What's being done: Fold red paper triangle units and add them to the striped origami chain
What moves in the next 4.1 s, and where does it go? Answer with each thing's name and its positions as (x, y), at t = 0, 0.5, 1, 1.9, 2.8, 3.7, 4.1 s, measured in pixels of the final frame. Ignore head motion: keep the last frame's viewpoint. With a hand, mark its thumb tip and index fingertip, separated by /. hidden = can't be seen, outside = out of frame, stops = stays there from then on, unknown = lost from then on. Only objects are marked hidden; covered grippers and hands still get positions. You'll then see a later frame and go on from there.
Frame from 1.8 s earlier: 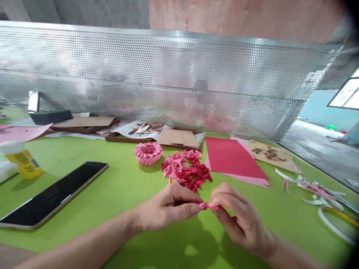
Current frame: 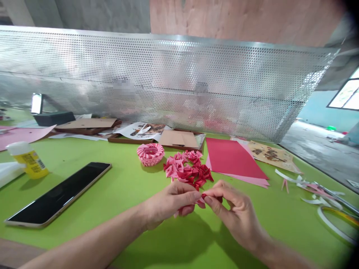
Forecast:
red and pink striped origami chain: (187, 205) (193, 192) (193, 193) (194, 193) (193, 203) (169, 149) (167, 159)
red paper triangle unit: (205, 197) (207, 188) (207, 192) (207, 192) (204, 205) hidden hidden
left hand: (203, 193)/(201, 211) (200, 196)/(207, 184) (197, 198)/(206, 189) (197, 198)/(207, 190) (196, 212)/(206, 202) (176, 154)/(176, 147) (179, 162)/(178, 156)
right hand: (206, 199)/(203, 202) (208, 186)/(204, 193) (205, 188)/(206, 200) (204, 188)/(203, 197) (212, 176)/(209, 174) (180, 186)/(179, 187) (188, 181)/(186, 185)

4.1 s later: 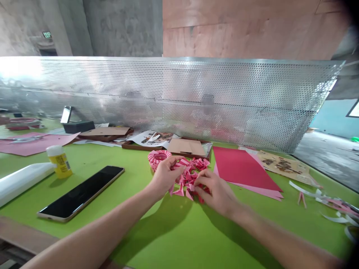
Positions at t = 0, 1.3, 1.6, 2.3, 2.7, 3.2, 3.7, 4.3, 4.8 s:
red and pink striped origami chain: (177, 164) (191, 184) (190, 184) (191, 185) (190, 183) (189, 193) (190, 182) (189, 185) (191, 186)
pink paper triangle unit: hidden (209, 183) (205, 185) (206, 185) (205, 184) (205, 192) (209, 191) (208, 187) (214, 172)
left hand: (188, 166)/(186, 162) (204, 190)/(198, 196) (203, 190)/(201, 196) (205, 190)/(204, 194) (204, 188)/(204, 192) (204, 188)/(199, 194) (205, 185)/(202, 189) (203, 187)/(201, 194) (200, 188)/(203, 183)
right hand: (196, 186)/(194, 190) (207, 186)/(207, 189) (206, 188)/(207, 186) (207, 187)/(206, 186) (208, 186)/(207, 189) (205, 197)/(202, 190) (205, 191)/(204, 197) (205, 190)/(204, 188) (218, 175)/(216, 176)

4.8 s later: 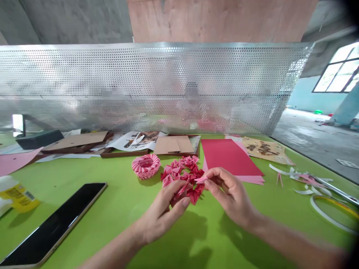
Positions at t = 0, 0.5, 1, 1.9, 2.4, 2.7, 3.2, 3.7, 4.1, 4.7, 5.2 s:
red and pink striped origami chain: (179, 197) (179, 198) (180, 198) (182, 204) (182, 204) (182, 205) (182, 206) (181, 207) (181, 208) (181, 210) (181, 212)
red paper triangle unit: hidden hidden hidden (196, 202) (197, 204) (197, 205) (197, 206) (197, 208) (198, 210) (198, 213) (198, 215)
pink paper triangle unit: (201, 180) (208, 187) (208, 189) (207, 199) (205, 201) (206, 203) (206, 209) (207, 213) (208, 215) stops
left hand: (188, 198)/(191, 190) (191, 199)/(200, 192) (193, 198)/(198, 193) (196, 206)/(203, 208) (196, 209)/(204, 207) (198, 208)/(205, 208) (198, 210)/(206, 209) (197, 214)/(203, 216) (198, 213)/(204, 218) (197, 215)/(202, 221) (198, 219)/(201, 225)
right hand: (205, 183)/(202, 184) (213, 193)/(208, 188) (212, 195)/(206, 191) (212, 201)/(207, 203) (212, 203)/(206, 203) (210, 204)/(204, 204) (211, 212)/(206, 214) (212, 215)/(206, 218) (213, 219)/(207, 220) (213, 223)/(207, 228) (212, 220)/(208, 223)

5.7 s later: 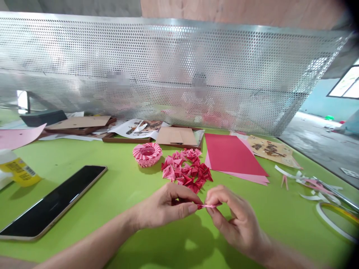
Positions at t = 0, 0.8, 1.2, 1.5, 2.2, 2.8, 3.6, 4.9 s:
red and pink striped origami chain: (183, 202) (185, 200) (185, 203) (185, 204) (182, 204) (181, 204) (177, 195) (178, 187)
red paper triangle unit: (200, 206) (198, 197) (198, 198) (198, 199) (197, 197) (196, 194) hidden hidden
pink paper triangle unit: (209, 206) (205, 194) (204, 197) (204, 198) (201, 196) (200, 194) (194, 185) hidden
left hand: (199, 209)/(203, 215) (198, 191)/(197, 207) (198, 193)/(198, 210) (199, 195)/(196, 212) (198, 192)/(193, 211) (195, 188)/(193, 202) (190, 180)/(191, 194) (193, 175)/(193, 179)
right hand: (210, 210)/(209, 212) (209, 195)/(207, 200) (205, 194)/(207, 204) (203, 193)/(206, 203) (201, 192)/(201, 199) (201, 193)/(201, 200) (206, 180)/(203, 180) (199, 169)/(196, 171)

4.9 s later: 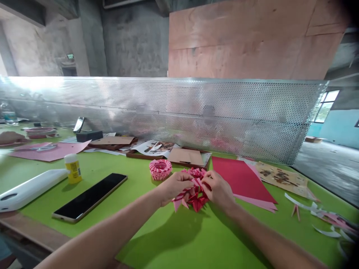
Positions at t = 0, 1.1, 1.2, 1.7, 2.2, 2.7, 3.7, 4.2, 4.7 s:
red and pink striped origami chain: (184, 194) (188, 199) (187, 198) (188, 197) (188, 204) (186, 203) (189, 193) (191, 200) (181, 203)
red paper triangle unit: hidden (203, 199) (201, 199) (201, 195) (199, 199) (204, 198) (211, 184) (224, 184) (206, 190)
left hand: (197, 185)/(197, 189) (202, 193)/(199, 197) (201, 192)/(199, 198) (202, 195)/(199, 198) (200, 194)/(198, 199) (200, 190)/(199, 198) (200, 190)/(198, 198) (198, 184)/(205, 199) (183, 196)/(192, 203)
right hand: (204, 184)/(201, 186) (205, 199)/(202, 192) (205, 199)/(202, 190) (209, 193)/(204, 189) (203, 202)/(198, 195) (206, 202)/(203, 203) (209, 188)/(206, 189) (226, 184)/(222, 186) (206, 193)/(203, 192)

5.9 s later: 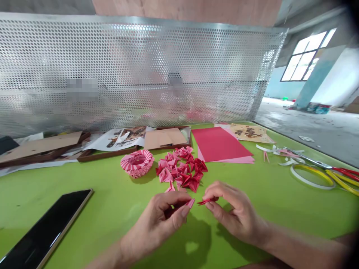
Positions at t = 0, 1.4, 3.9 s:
red paper triangle unit: (208, 201) (202, 208) (199, 202)
left hand: (192, 208)/(196, 212) (194, 212)/(195, 218) (195, 206)/(200, 199)
right hand: (208, 203)/(204, 206) (204, 209)/(198, 209) (195, 199)/(199, 207)

